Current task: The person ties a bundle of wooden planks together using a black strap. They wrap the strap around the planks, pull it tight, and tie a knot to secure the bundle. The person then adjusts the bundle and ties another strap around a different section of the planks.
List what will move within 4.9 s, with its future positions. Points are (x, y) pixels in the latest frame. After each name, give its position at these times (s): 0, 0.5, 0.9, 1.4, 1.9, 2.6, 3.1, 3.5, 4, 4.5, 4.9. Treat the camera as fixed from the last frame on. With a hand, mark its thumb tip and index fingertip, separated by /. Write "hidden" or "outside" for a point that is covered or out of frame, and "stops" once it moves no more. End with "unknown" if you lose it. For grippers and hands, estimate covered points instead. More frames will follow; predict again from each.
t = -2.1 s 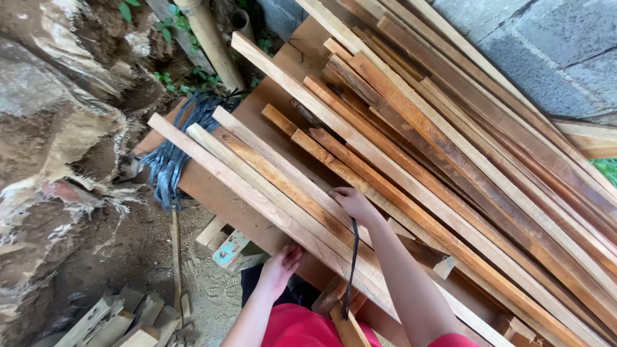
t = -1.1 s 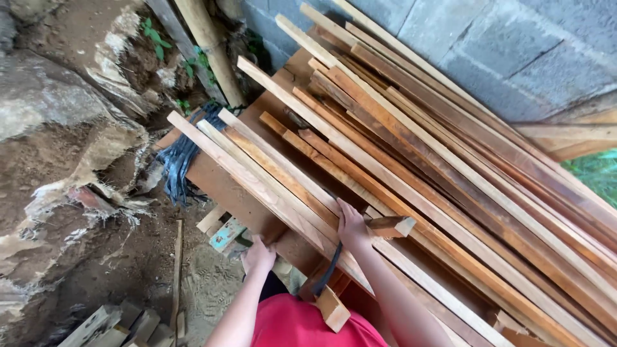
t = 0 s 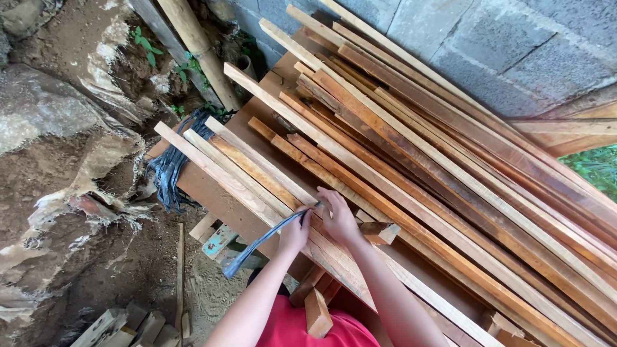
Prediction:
black plastic strap: (301, 213) (318, 186) (321, 193) (306, 236) (314, 225) (312, 226) (310, 226) (310, 227) (315, 224) (319, 215) (316, 223)
left hand: (312, 210)/(315, 211) (307, 266)/(310, 259) (302, 234)/(306, 228) (323, 202)/(326, 195) (319, 212)/(320, 209) (324, 213)/(322, 216) (321, 210)/(319, 219) (324, 210)/(317, 215) (324, 208)/(312, 218) (315, 221)/(309, 239) (323, 199)/(328, 202)
right hand: (324, 210)/(316, 197) (328, 200)/(325, 198) (328, 200)/(321, 204) (312, 224)/(321, 229) (328, 198)/(333, 211) (332, 195)/(328, 203) (325, 210)/(319, 208) (324, 218)/(322, 215) (336, 197)/(327, 203) (332, 193)/(324, 201) (340, 190)/(330, 202)

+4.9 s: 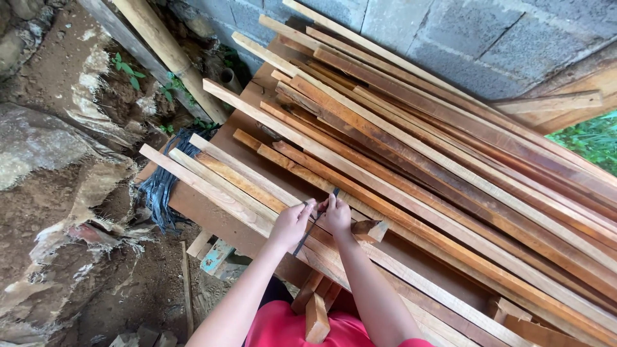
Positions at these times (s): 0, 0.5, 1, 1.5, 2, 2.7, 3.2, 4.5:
black plastic strap: (309, 229) (315, 215) (318, 215) (316, 220) (315, 220) (315, 223) (317, 227) (317, 220)
left hand: (311, 205)/(318, 208) (316, 212)/(313, 226) (316, 213)/(311, 227) (314, 222)/(316, 239) (312, 223)/(315, 240) (314, 225)/(316, 242) (315, 215)/(322, 227) (315, 224)/(316, 242)
right hand: (332, 194)/(323, 206) (326, 193)/(318, 201) (335, 191)/(327, 199) (322, 193)/(318, 198) (330, 191)/(324, 193) (326, 191)/(324, 190) (327, 191)/(325, 191) (332, 179)/(322, 190)

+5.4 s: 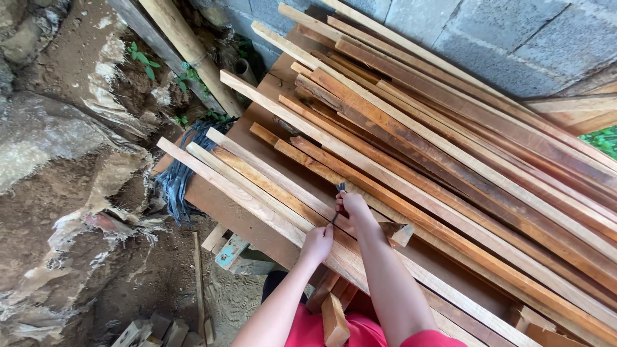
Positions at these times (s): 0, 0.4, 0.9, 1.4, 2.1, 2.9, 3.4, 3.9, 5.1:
left hand: (333, 227)/(335, 244) (323, 224)/(330, 231) (335, 218)/(339, 228) (330, 229)/(329, 242) (327, 230)/(331, 241) (330, 230)/(330, 243) (335, 169)/(336, 187) (352, 190)/(338, 189) (336, 209)/(335, 208)
right hand: (343, 191)/(337, 197) (339, 196)/(333, 200) (342, 201)/(334, 204) (342, 199)/(333, 203) (341, 196)/(334, 200) (339, 201)/(334, 201) (340, 199)/(337, 210) (341, 205)/(336, 211) (345, 209)/(341, 207)

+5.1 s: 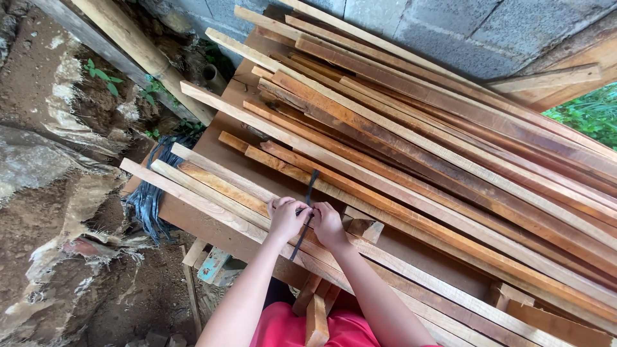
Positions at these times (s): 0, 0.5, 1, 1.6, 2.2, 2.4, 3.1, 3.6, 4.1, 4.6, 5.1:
black plastic strap: (306, 223) (306, 221) (305, 216) (309, 207) (306, 220) (307, 221) (307, 216) (313, 208) (312, 204) (308, 210) (312, 215)
left hand: (308, 210)/(307, 209) (311, 208)/(307, 206) (312, 215)/(313, 211) (316, 204)/(311, 205) (310, 192)/(310, 194) (311, 191)/(309, 192) (319, 190)/(315, 190) (314, 210)/(305, 208) (312, 210)/(309, 212) (305, 210)/(308, 210) (297, 223)/(312, 213)
right hand: (315, 210)/(312, 208) (311, 219)/(315, 216) (318, 214)/(316, 211) (317, 212)/(318, 212) (311, 226)/(318, 234) (309, 227)/(318, 231) (312, 209)/(315, 208) (315, 197)/(312, 201) (316, 187)/(313, 192) (313, 188)/(308, 191) (307, 229)/(314, 230)

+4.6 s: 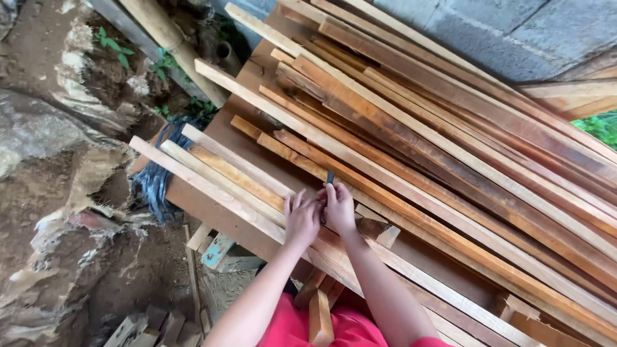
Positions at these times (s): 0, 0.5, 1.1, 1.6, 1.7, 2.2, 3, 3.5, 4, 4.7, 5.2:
black plastic strap: (323, 206) (326, 211) (326, 211) (327, 209) (328, 210) (326, 212) (328, 199) (327, 203) (343, 211) stops
bundle of wooden planks: (335, 248) (335, 248) (335, 248) (335, 248) (335, 248) (335, 248) (335, 248) (339, 246) (345, 242) (350, 232) (390, 248)
left hand: (320, 206)/(323, 205) (310, 219)/(327, 210) (319, 221)/(329, 211) (321, 218)/(328, 211) (320, 218)/(328, 211) (318, 218)/(325, 207) (330, 207)/(327, 207) (319, 218)/(318, 199) (312, 232)/(308, 208) (257, 216)/(262, 196) (156, 185)/(158, 177)
right hand: (330, 184)/(325, 186) (320, 224)/(327, 226) (333, 215)/(327, 218) (336, 215)/(330, 213) (336, 215)/(327, 216) (332, 205)/(336, 202) (332, 188)/(328, 191) (326, 206)/(331, 192) (316, 248)/(331, 216) (297, 214)/(305, 196) (155, 196)/(163, 187)

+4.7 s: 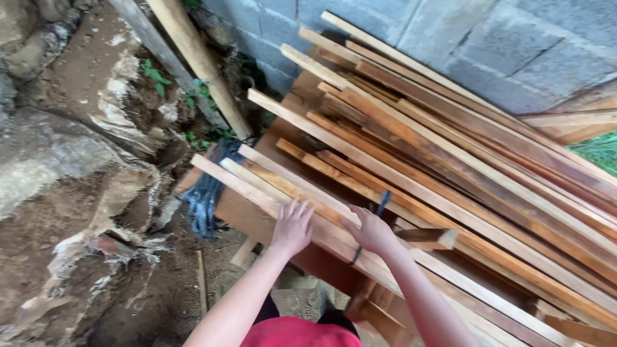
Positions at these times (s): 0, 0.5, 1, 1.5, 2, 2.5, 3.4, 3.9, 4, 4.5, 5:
black plastic strap: hidden hidden hidden hidden hidden (208, 194) (261, 188) (428, 285) (457, 306) outside (531, 343)
bundle of wooden planks: (378, 251) (410, 266) stops
left hand: (311, 226)/(315, 208) (211, 197)/(212, 190) (210, 179)/(207, 174) (205, 175)/(207, 176) (208, 181)/(210, 180) (207, 193)/(212, 190) (206, 185)/(207, 185) (398, 256)/(400, 251) (430, 277)/(430, 272) (494, 326)/(484, 310) outside/(491, 305)
right hand: (346, 225)/(351, 210) (213, 206)/(218, 199) (210, 192)/(213, 190) (210, 190)/(212, 187) (203, 184)/(208, 181) (202, 177)/(208, 181) (257, 174)/(249, 172) (430, 284)/(417, 277) (460, 306)/(446, 298) outside/(503, 341) (529, 345)/(527, 345)

